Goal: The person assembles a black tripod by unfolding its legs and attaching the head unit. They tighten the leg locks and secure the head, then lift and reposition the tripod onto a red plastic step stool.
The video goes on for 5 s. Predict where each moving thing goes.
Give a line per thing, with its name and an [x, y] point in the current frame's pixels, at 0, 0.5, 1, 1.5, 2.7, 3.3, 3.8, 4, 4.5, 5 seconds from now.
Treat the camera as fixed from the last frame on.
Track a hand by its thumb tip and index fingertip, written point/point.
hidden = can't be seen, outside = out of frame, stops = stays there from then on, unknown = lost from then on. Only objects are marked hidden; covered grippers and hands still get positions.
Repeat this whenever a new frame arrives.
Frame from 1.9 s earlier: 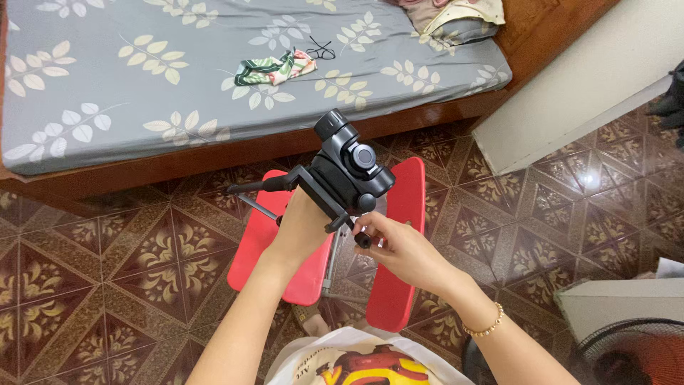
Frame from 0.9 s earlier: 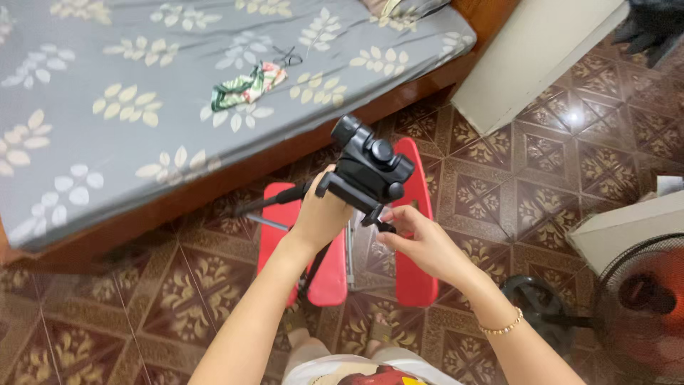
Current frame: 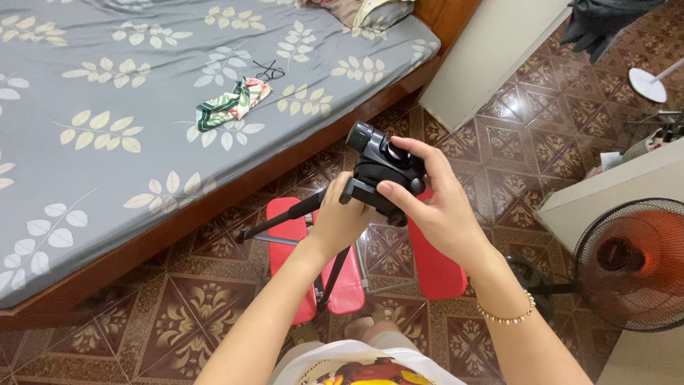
black tripod with head: [367, 187] [367, 190] [381, 180] [405, 191] [396, 215] [386, 204] [388, 214] [376, 204] [369, 199] [371, 199]
left hand: [374, 200]/[372, 183] [386, 214]/[381, 162] [392, 204]/[379, 154] [403, 210]/[397, 182] [405, 244]/[379, 228] [403, 222]/[379, 177] [387, 239]/[388, 205] [350, 214]/[345, 179] [356, 208]/[356, 189] [362, 212]/[359, 189]
right hand: [383, 188]/[397, 138] [388, 188]/[400, 141] [419, 182]/[431, 135] [443, 192]/[453, 148] [433, 223]/[438, 168] [438, 206]/[445, 164] [443, 206]/[452, 162] [446, 209]/[452, 163] [429, 244]/[428, 198] [410, 238]/[407, 228]

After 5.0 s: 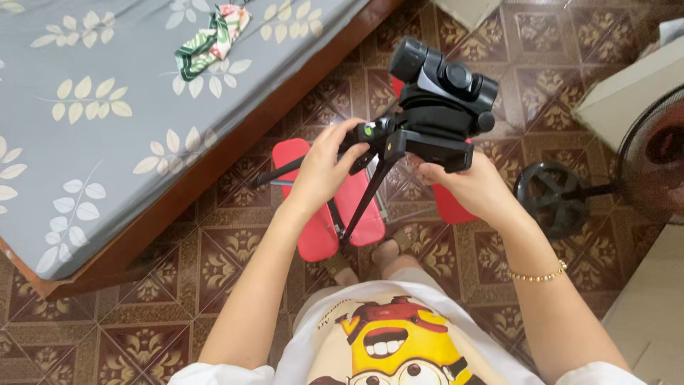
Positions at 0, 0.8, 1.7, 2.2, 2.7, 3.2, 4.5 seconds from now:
black tripod with head: [374, 134] [365, 150] [360, 145] [408, 140] [434, 141] [423, 142] [455, 154]
left hand: [365, 150]/[359, 124] [358, 173]/[345, 132] [356, 179]/[347, 170] [382, 174]/[383, 167] [395, 171]/[398, 155] [378, 161]/[381, 153] [299, 167]/[298, 158]
right hand: [423, 171]/[419, 160] [412, 178]/[403, 164] [420, 189]/[412, 180] [447, 158]/[447, 148] [461, 164]/[462, 163] [451, 168]/[454, 161] [453, 172]/[470, 170]

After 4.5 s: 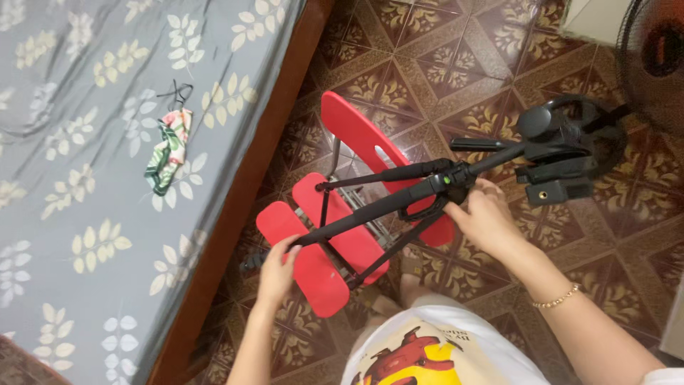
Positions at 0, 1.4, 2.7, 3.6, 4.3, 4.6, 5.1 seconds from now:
black tripod with head: [444, 182] [457, 187] [440, 189] [444, 195] [444, 212] [417, 227] [400, 259]
left hand: [297, 245]/[295, 234] [343, 245]/[342, 217] [426, 204]/[416, 193] [417, 209]/[408, 198] [401, 225]/[391, 223] [371, 235]/[361, 246] [387, 241]/[391, 197]
right hand: [447, 205]/[465, 192] [403, 236]/[386, 202] [461, 239]/[461, 197] [443, 232]/[452, 196] [548, 211]/[666, 189] [509, 233]/[555, 184] [441, 303]/[465, 233]

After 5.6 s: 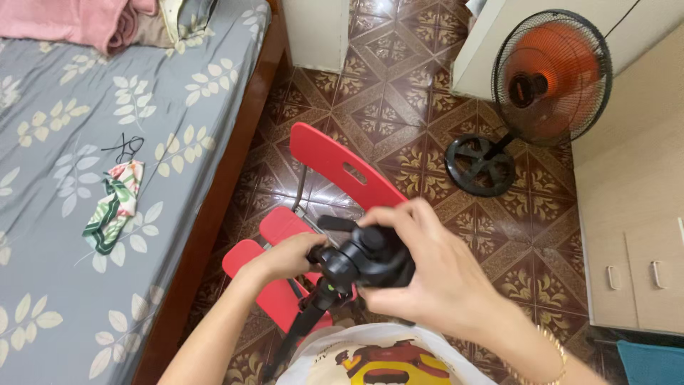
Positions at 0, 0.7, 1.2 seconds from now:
black tripod with head: [333, 280] [241, 271] [238, 276]
left hand: [317, 273]/[333, 247] [247, 238]/[244, 215] [245, 253]/[231, 231]
right hand: [371, 297]/[367, 220] [266, 300]/[204, 226] [257, 293]/[203, 240]

